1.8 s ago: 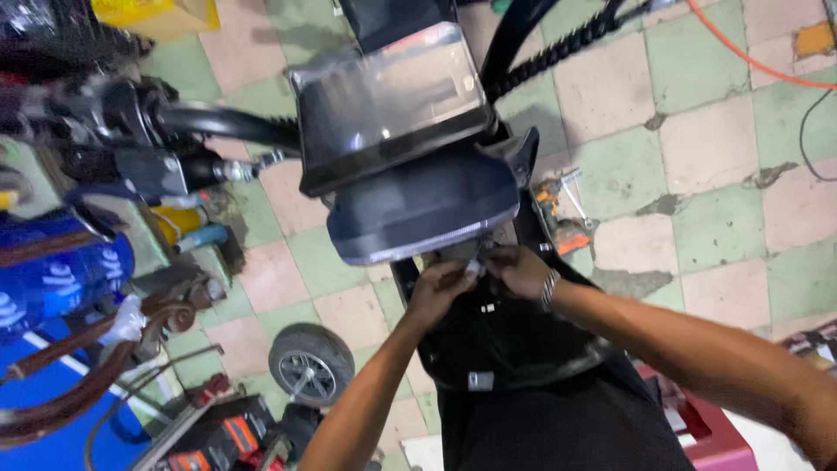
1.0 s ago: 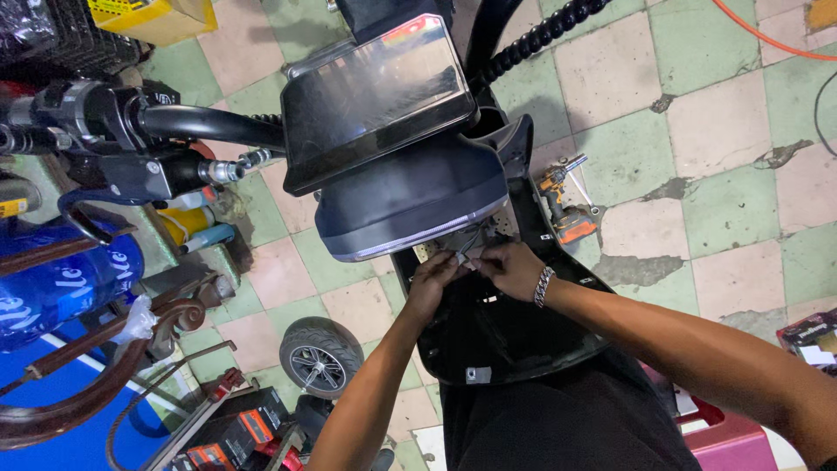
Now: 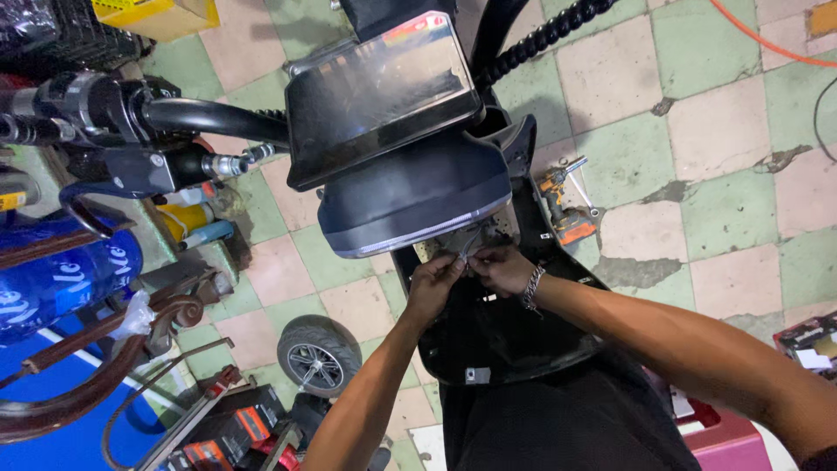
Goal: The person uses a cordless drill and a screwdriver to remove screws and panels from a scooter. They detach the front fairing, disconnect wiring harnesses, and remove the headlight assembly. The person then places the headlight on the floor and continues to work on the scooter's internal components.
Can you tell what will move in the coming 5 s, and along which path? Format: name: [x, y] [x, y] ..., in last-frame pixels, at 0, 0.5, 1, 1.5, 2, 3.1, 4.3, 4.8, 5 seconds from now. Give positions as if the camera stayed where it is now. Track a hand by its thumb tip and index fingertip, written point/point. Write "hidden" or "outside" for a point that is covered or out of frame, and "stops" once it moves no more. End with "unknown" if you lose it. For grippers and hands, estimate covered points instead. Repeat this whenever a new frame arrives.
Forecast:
black scooter front fairing: [504, 330] [504, 330] [504, 330] [504, 330] [504, 330] [499, 311] [517, 362] [528, 354] [521, 351]
white wire connector with leads: [466, 263] [461, 262] [468, 260] [465, 260] [472, 259] hidden hidden [514, 237] [512, 245]
left hand: [461, 263]/[466, 260] [455, 266]/[461, 266] [457, 263]/[462, 271] [457, 267]/[459, 277] [462, 265]/[463, 272] [410, 306]/[422, 312] [490, 248]/[463, 219] [508, 245]/[508, 234] [516, 249]/[508, 236]
right hand: [470, 262]/[469, 268] [462, 256]/[468, 256] [480, 251]/[480, 238] [465, 250]/[471, 261] [471, 252]/[474, 256] [515, 382]/[525, 346] [528, 450]/[540, 413] [527, 453]/[550, 417] [520, 451]/[548, 417]

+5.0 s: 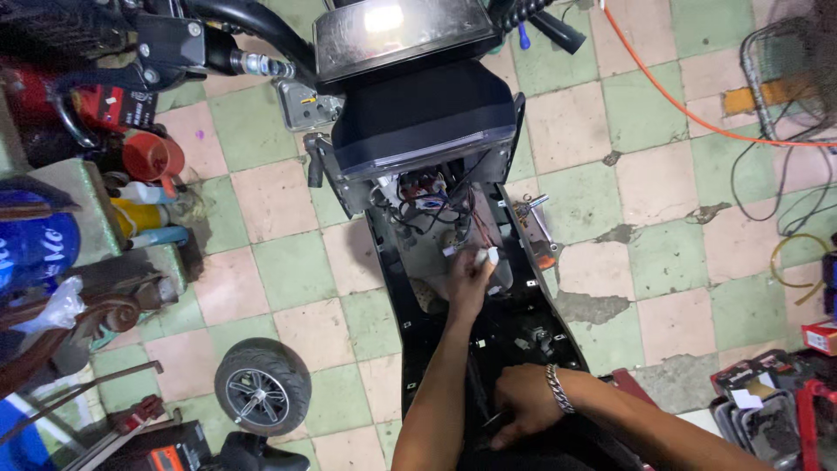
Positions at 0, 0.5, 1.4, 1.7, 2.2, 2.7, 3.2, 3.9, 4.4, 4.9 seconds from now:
thin metal hex key: hidden hidden [521, 258] [520, 258] hidden hidden hidden [502, 234] [509, 239] [501, 242]
left hand: [493, 259]/[485, 248] [491, 264]/[498, 259] [503, 264]/[509, 258] [502, 266]/[508, 257] [499, 267]/[505, 260] [499, 266]/[501, 259] [489, 268]/[493, 266] [485, 262]/[491, 264] [491, 263]/[494, 270] [480, 264]/[486, 266]
right hand: [499, 449]/[524, 418] [501, 256]/[497, 260] [527, 264]/[521, 255] [521, 260]/[518, 256] [524, 261]/[513, 258] [513, 265]/[510, 259] [536, 228]/[537, 224] [485, 242]/[492, 256] [498, 240]/[497, 252] [487, 244]/[486, 256]

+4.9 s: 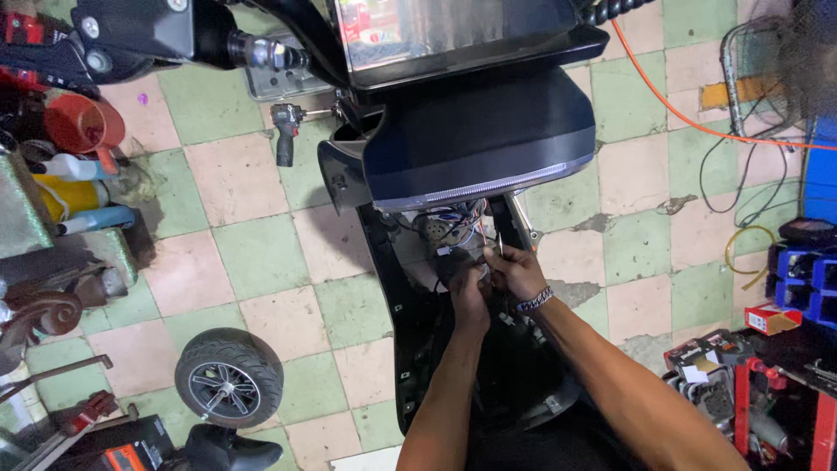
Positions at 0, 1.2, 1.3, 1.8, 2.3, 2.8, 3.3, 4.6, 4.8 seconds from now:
black scooter front fairing: [500, 360] [475, 343] [472, 351] [482, 402] outside outside outside [185, 393] [185, 393]
thin metal hex key: [501, 245] hidden hidden hidden hidden hidden hidden [273, 399] [265, 402]
left hand: [476, 266]/[483, 268] [419, 367]/[407, 364] [392, 377]/[396, 370] [360, 419]/[377, 435] outside outside outside [196, 440]/[207, 435] [207, 441]/[212, 433]
right hand: [486, 246]/[485, 259] [540, 309]/[520, 285] [538, 320]/[519, 295] [551, 346]/[544, 334] [575, 397]/[559, 388] outside/[447, 457] outside [243, 379]/[259, 376] [241, 387]/[254, 388]

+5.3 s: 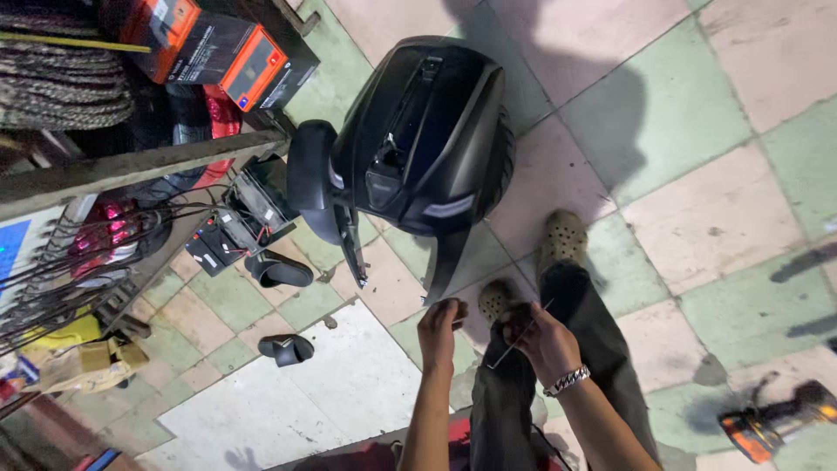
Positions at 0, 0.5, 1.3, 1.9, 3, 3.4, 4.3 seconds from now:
thin metal hex key: [515, 340] [477, 315] [461, 304] [460, 303] [457, 302] [439, 281] [404, 239]
small metal bolt: hidden hidden [402, 153] [398, 159] [385, 158] [387, 168] [391, 193]
left hand: [451, 301]/[458, 300] [385, 178]/[376, 168] [397, 143]/[393, 135] [389, 152]/[387, 144] [371, 148]/[368, 142] [374, 161]/[369, 153] [391, 192]/[385, 204]
right hand: [536, 304]/[517, 311] [487, 276]/[470, 284] [471, 270]/[451, 280] [470, 267]/[449, 279] [467, 267]/[448, 281] [444, 245]/[429, 263] [401, 180]/[394, 187]

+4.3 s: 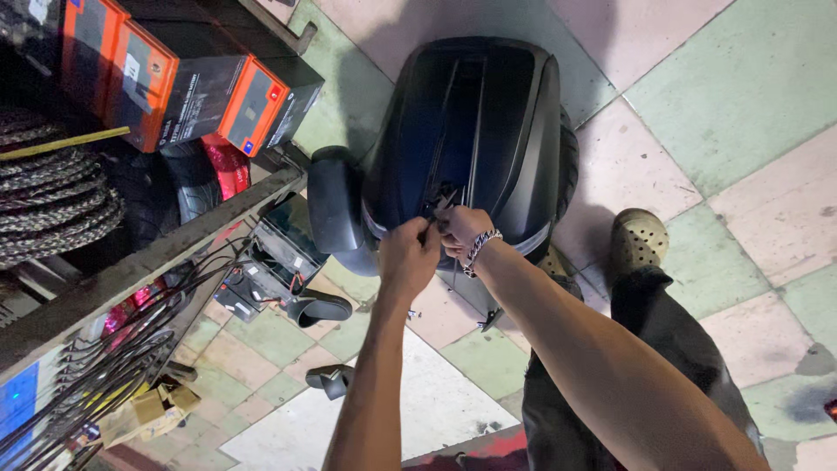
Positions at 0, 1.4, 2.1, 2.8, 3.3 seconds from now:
thin metal hex key: [455, 272] [476, 279] [485, 282] hidden hidden
small metal bolt: [433, 222] [439, 235] [518, 391] hidden hidden
left hand: [435, 224]/[428, 237] [439, 241]/[443, 257] [483, 326]/[487, 330] unknown
right hand: [440, 203]/[435, 214] [436, 224]/[437, 241] [439, 229]/[453, 256] unknown

